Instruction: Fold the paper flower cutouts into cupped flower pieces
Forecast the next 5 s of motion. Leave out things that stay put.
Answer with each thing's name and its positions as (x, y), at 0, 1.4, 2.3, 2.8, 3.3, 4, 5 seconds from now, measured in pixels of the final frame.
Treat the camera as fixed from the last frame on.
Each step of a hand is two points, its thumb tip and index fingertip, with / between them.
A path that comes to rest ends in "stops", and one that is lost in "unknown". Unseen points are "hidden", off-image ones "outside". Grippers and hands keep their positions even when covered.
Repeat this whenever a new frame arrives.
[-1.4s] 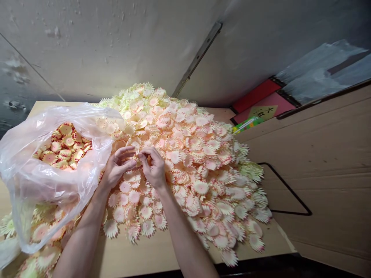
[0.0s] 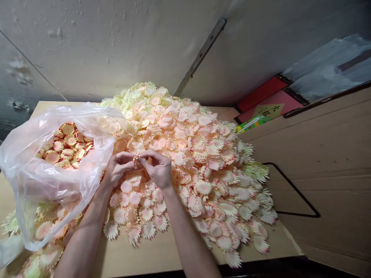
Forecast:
left hand: (137, 164)/(135, 158) (133, 154)/(132, 156) (140, 160)/(137, 158) (139, 160)/(136, 159) (138, 159)/(135, 158) stops
right hand: (138, 158)/(138, 159) (140, 156)/(142, 153) (141, 154)/(139, 156) (143, 153)/(142, 154) (139, 158)/(140, 155) (148, 150)/(147, 152) (140, 157)/(140, 153)

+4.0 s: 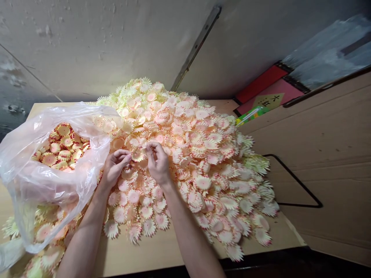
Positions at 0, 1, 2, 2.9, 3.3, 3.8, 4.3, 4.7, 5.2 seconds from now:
right hand: (145, 148)/(144, 150) (137, 156)/(137, 152) (135, 157)/(134, 154) (132, 159)/(135, 154) (135, 157)/(141, 151) (139, 154)/(139, 152) (156, 144)/(154, 145) (137, 156)/(141, 145) (134, 157)/(135, 152)

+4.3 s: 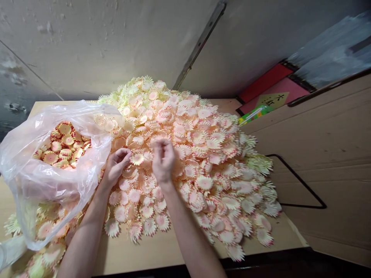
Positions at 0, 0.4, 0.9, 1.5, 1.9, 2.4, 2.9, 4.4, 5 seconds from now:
right hand: (158, 143)/(156, 144) (139, 154)/(143, 144) (135, 156)/(137, 151) (141, 152)/(141, 151) (154, 146)/(155, 147) (150, 149)/(150, 138) (136, 156)/(138, 151) (134, 158)/(135, 152) (137, 156)/(138, 153)

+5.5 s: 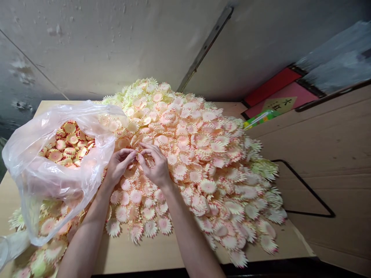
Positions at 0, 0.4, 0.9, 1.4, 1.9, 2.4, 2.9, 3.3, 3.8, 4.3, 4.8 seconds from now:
right hand: (141, 156)/(140, 156) (145, 154)/(144, 154) (142, 156)/(142, 156) (142, 154)/(141, 156) (138, 155)/(139, 156) (148, 150)/(146, 152) (166, 146)/(155, 148) (140, 156)/(141, 153) (141, 157)/(141, 160) (144, 153)/(138, 153) (156, 150)/(150, 144)

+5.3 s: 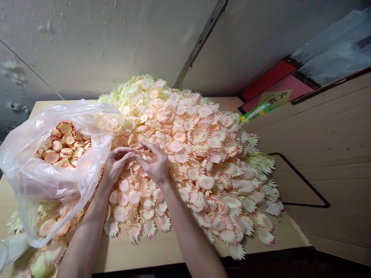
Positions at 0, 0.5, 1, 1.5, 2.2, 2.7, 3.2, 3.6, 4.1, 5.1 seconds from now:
right hand: (135, 154)/(137, 144) (141, 150)/(139, 146) (139, 151)/(141, 151) (135, 156)/(133, 152) (138, 153)/(137, 151) (138, 154)/(134, 154) (135, 155)/(135, 152) (137, 155)/(137, 150) (140, 153)/(138, 152) (149, 151)/(147, 150)

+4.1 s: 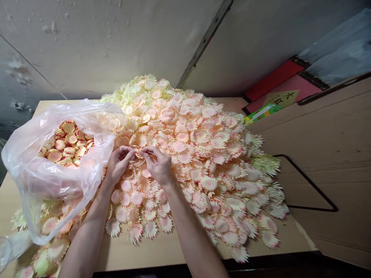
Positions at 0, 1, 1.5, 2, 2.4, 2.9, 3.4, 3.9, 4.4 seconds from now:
small stack of red-tipped cream paper flower cutouts: (139, 153) (142, 153) (137, 151) (137, 153) (139, 153) (138, 153) (138, 153) (127, 147) (135, 152)
left hand: (137, 151)/(134, 153) (138, 153)/(136, 154) (133, 149)/(130, 150) (135, 150)/(134, 150) (136, 152)/(136, 151) (135, 151)/(135, 152) (135, 150)/(134, 153) (128, 146)/(128, 148) (134, 150)/(132, 150)
right hand: (142, 153)/(140, 152) (152, 151)/(150, 150) (149, 150)/(148, 141) (138, 154)/(139, 150) (141, 153)/(139, 148) (140, 153)/(140, 150) (141, 153)/(139, 152) (154, 154)/(152, 152) (136, 155)/(137, 149)

